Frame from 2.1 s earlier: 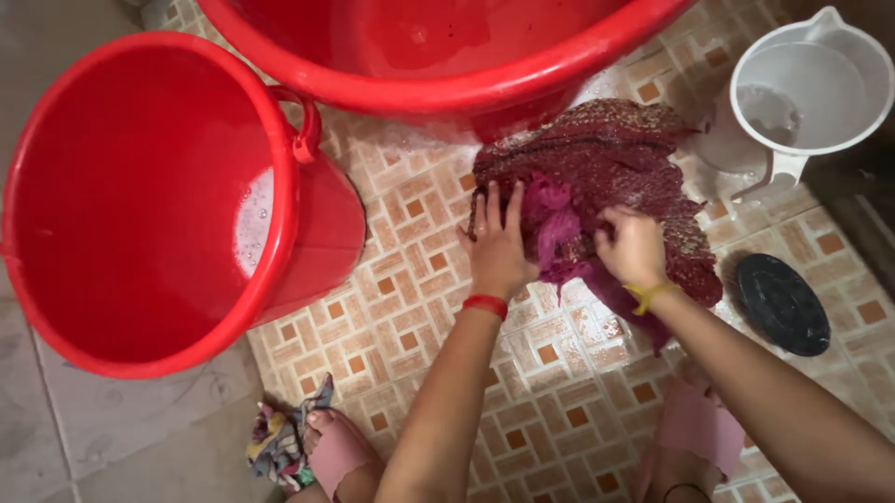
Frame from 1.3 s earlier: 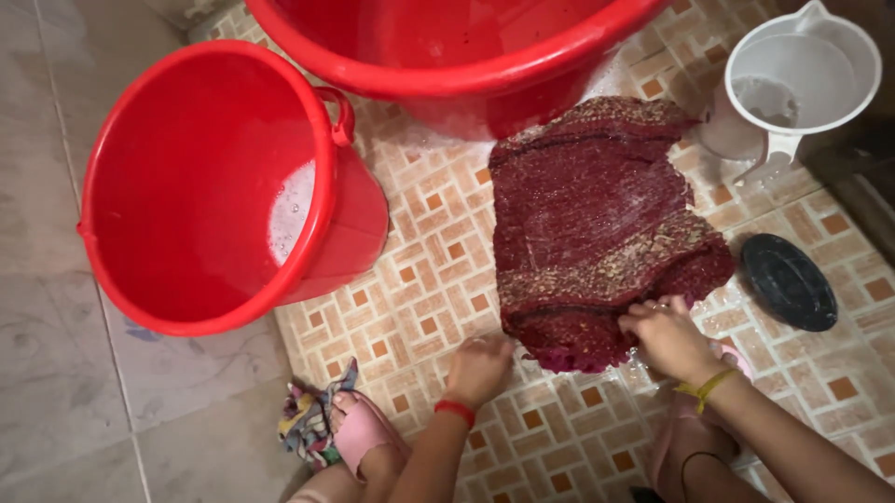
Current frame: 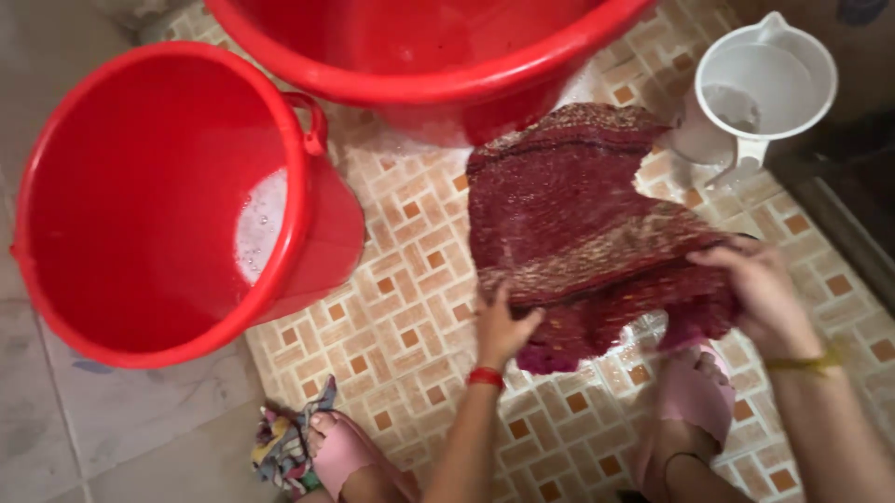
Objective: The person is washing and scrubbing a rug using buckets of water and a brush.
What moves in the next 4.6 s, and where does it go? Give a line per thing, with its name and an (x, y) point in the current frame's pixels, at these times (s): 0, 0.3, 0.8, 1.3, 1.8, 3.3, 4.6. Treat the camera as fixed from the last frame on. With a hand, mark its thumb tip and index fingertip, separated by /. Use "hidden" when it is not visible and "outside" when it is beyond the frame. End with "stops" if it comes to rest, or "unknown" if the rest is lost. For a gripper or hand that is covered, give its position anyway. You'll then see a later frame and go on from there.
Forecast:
maroon striped rug: (587, 235) (652, 225) (580, 233) (572, 232) (568, 236) (560, 245) (560, 267)
left hand: (541, 312)/(506, 277) (631, 301)/(603, 264) (532, 290)/(509, 256) (510, 305)/(526, 288) (446, 291)/(452, 265) (548, 315)/(545, 305) (453, 388)/(444, 373)
right hand: (703, 252)/(693, 245) (803, 244)/(787, 228) (508, 367)/(500, 346) (601, 280)/(624, 259) (676, 236)/(681, 237) (625, 332)/(618, 298) (696, 334)/(689, 313)

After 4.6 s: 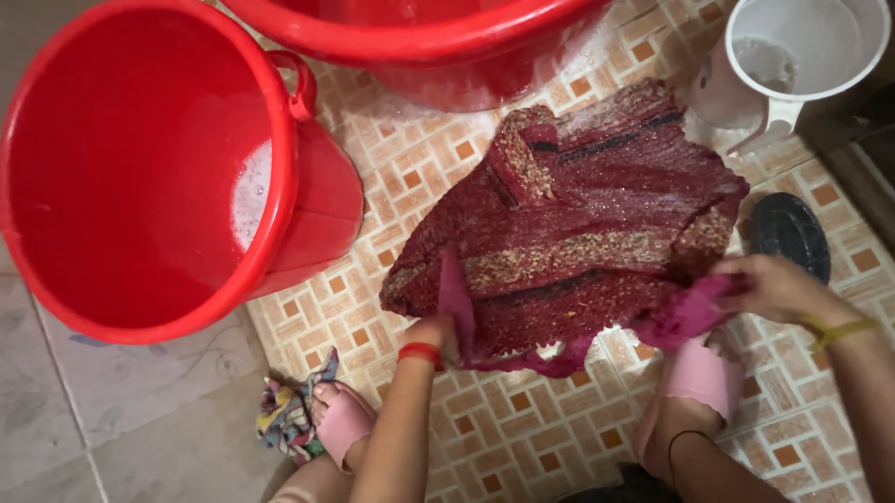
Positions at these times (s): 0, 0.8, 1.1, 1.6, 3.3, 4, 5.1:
maroon striped rug: (573, 235) (584, 217) (593, 220) (585, 197) (553, 160) (443, 184) (443, 184)
white plastic jug: (800, 53) (800, 53) (800, 53) (800, 53) (771, 21) hidden (506, 208)
left hand: (459, 354)/(452, 339) (467, 264)/(482, 239) (437, 290)/(433, 291) (473, 297)/(481, 281) (464, 273)/(450, 248) (487, 289)/(487, 278) (463, 252)/(424, 224)
right hand: (716, 308)/(711, 285) (626, 266)/(620, 221) (643, 239)/(621, 208) (635, 191)/(618, 149) (808, 56)/(776, 72) unknown

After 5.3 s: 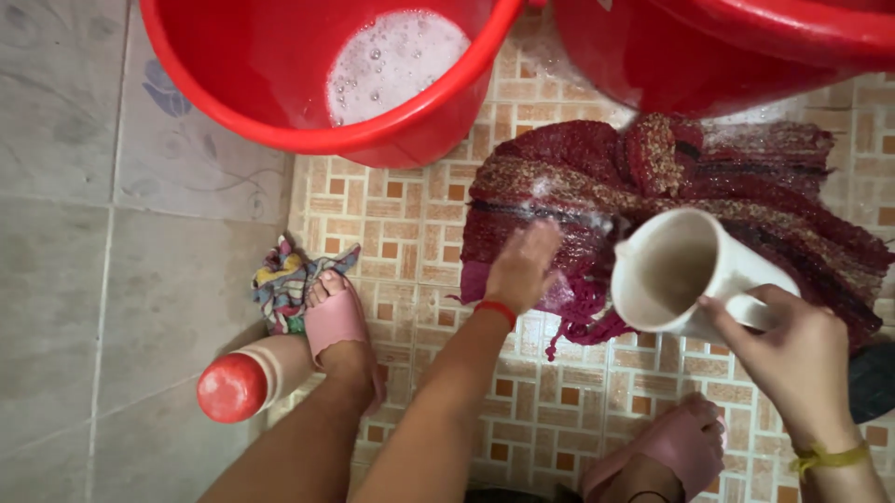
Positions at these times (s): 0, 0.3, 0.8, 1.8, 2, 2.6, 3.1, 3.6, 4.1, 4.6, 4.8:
white plastic jug: (685, 274) (653, 304) (842, 224) outside outside stops
black oval scrub brush: (871, 383) (871, 383) (871, 383) (871, 383) (871, 383) (769, 349) (624, 293) (642, 381) stops
left hand: (564, 277)/(562, 231) (570, 268)/(570, 223) (600, 259)/(617, 232) (675, 307)/(685, 288) (681, 313)/(689, 292) (636, 348)/(637, 339) (602, 367)/(608, 353) (706, 416)/(710, 375) (719, 411)/(726, 358) (686, 405)/(674, 341) (574, 274)/(571, 237)
right hand: (719, 300)/(740, 300) (669, 313)/(701, 311) outside outside outside (740, 369)/(828, 361) (662, 379)/(637, 326) (867, 458)/(862, 416) outside/(850, 484) (812, 359)/(805, 310) (768, 354)/(791, 299)

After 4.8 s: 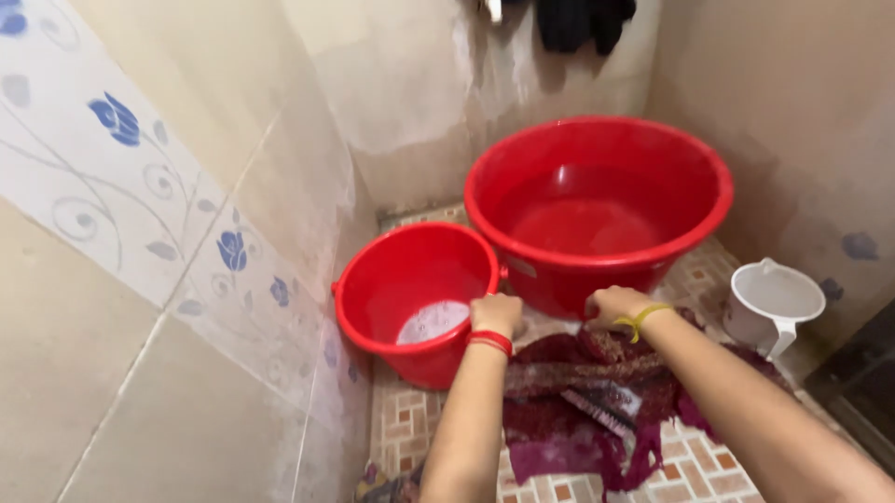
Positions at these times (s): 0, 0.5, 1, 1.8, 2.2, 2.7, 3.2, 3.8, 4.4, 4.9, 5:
left hand: (515, 322)/(511, 317) (505, 318)/(498, 311) (511, 346)/(495, 333) (530, 311)/(513, 300) (529, 301)/(515, 290) (549, 269)/(543, 267) (562, 278)/(563, 279) (541, 322)/(532, 315) (537, 373)/(534, 375) (524, 392)/(529, 391) (527, 393)/(537, 388)
right hand: (588, 328)/(589, 315) (594, 320)/(593, 303) (625, 324)/(619, 301) (728, 355)/(729, 334) (752, 372)/(754, 351) (661, 336)/(673, 339) (665, 322)/(666, 332) (662, 401)/(663, 391) (606, 402)/(620, 371) (587, 414)/(593, 377) (580, 413)/(590, 376)

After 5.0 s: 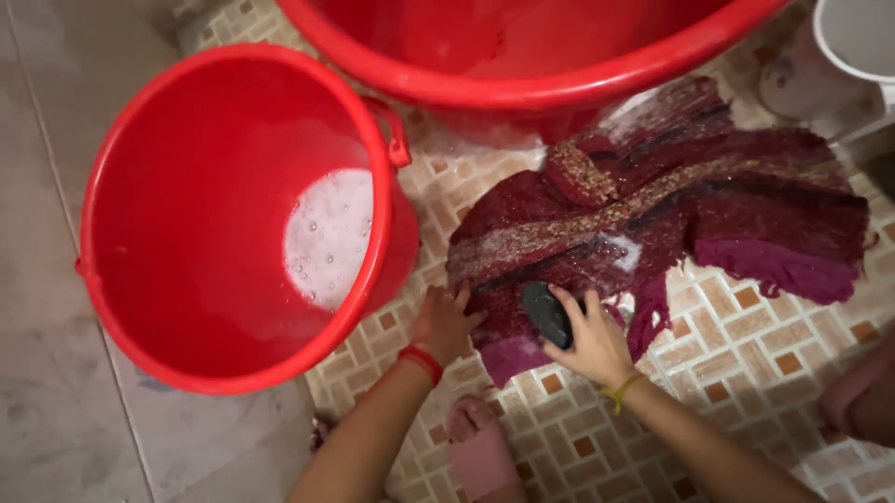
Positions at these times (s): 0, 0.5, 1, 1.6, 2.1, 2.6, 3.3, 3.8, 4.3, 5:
maroon striped rug: (646, 224) (661, 244) (682, 221) (662, 234) (663, 233) (663, 238) (662, 239) (658, 233) (655, 230) (653, 242)
black oval scrub brush: (548, 314) (637, 304) (634, 332) (661, 241) (660, 293) (699, 259) (553, 331) (618, 299) (631, 338) (568, 395)
left hand: (468, 338)/(481, 318) (508, 371)/(542, 355) (577, 401)/(596, 367) (525, 342)/(541, 324) (523, 364)/(544, 347) (521, 370)/(542, 356) (518, 411)/(543, 360) (524, 387)/(543, 360) (522, 375)/(543, 358) (526, 371)/(539, 358)
right hand: (546, 348)/(555, 289) (622, 336)/(640, 269) (619, 363)/(645, 308) (640, 274)/(675, 226) (640, 336)/(643, 286) (662, 289)/(687, 246) (574, 327)/(590, 291) (611, 341)/(607, 291) (608, 373)/(614, 328) (579, 412)/(568, 368)

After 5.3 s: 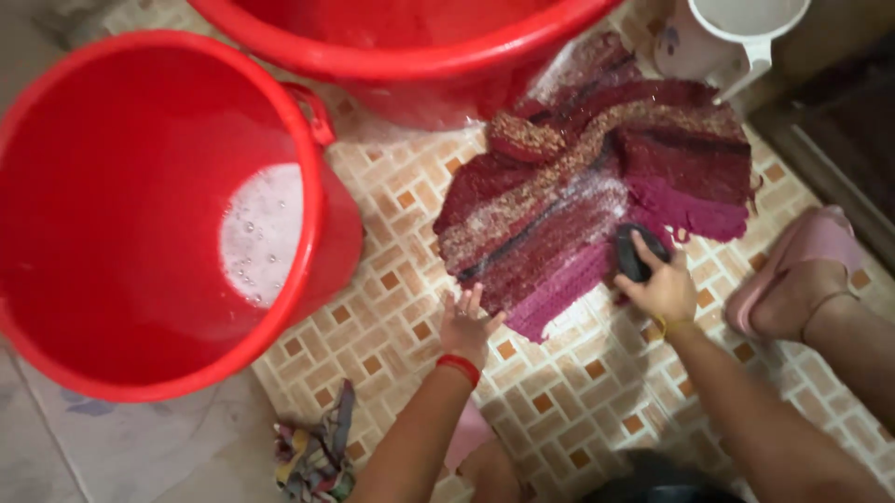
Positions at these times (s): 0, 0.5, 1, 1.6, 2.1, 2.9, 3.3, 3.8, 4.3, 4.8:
maroon striped rug: (594, 184) (596, 176) (603, 187) (614, 203) (625, 216) (606, 217) (600, 215) (599, 204) (608, 203) (602, 209)
black oval scrub brush: (638, 253) (640, 242) (541, 242) (605, 252) (613, 251) (573, 250) (569, 288) (566, 222) (606, 142) (525, 203)
left hand: (485, 325)/(502, 309) (481, 325)/(500, 305) (511, 347)/(509, 308) (535, 326)/(517, 289) (531, 208)/(541, 180) (437, 248)/(432, 236) (552, 332)/(488, 280) (550, 327)/(481, 277) (561, 330)/(506, 283) (527, 297)/(502, 268)
right hand: (608, 286)/(620, 236) (615, 273)/(637, 224) (533, 271)/(564, 210) (600, 287)/(623, 239) (598, 250)/(628, 220) (558, 274)/(588, 218) (582, 316)/(551, 275) (564, 264)/(549, 224) (584, 179)/(589, 131) (532, 235)/(513, 181)

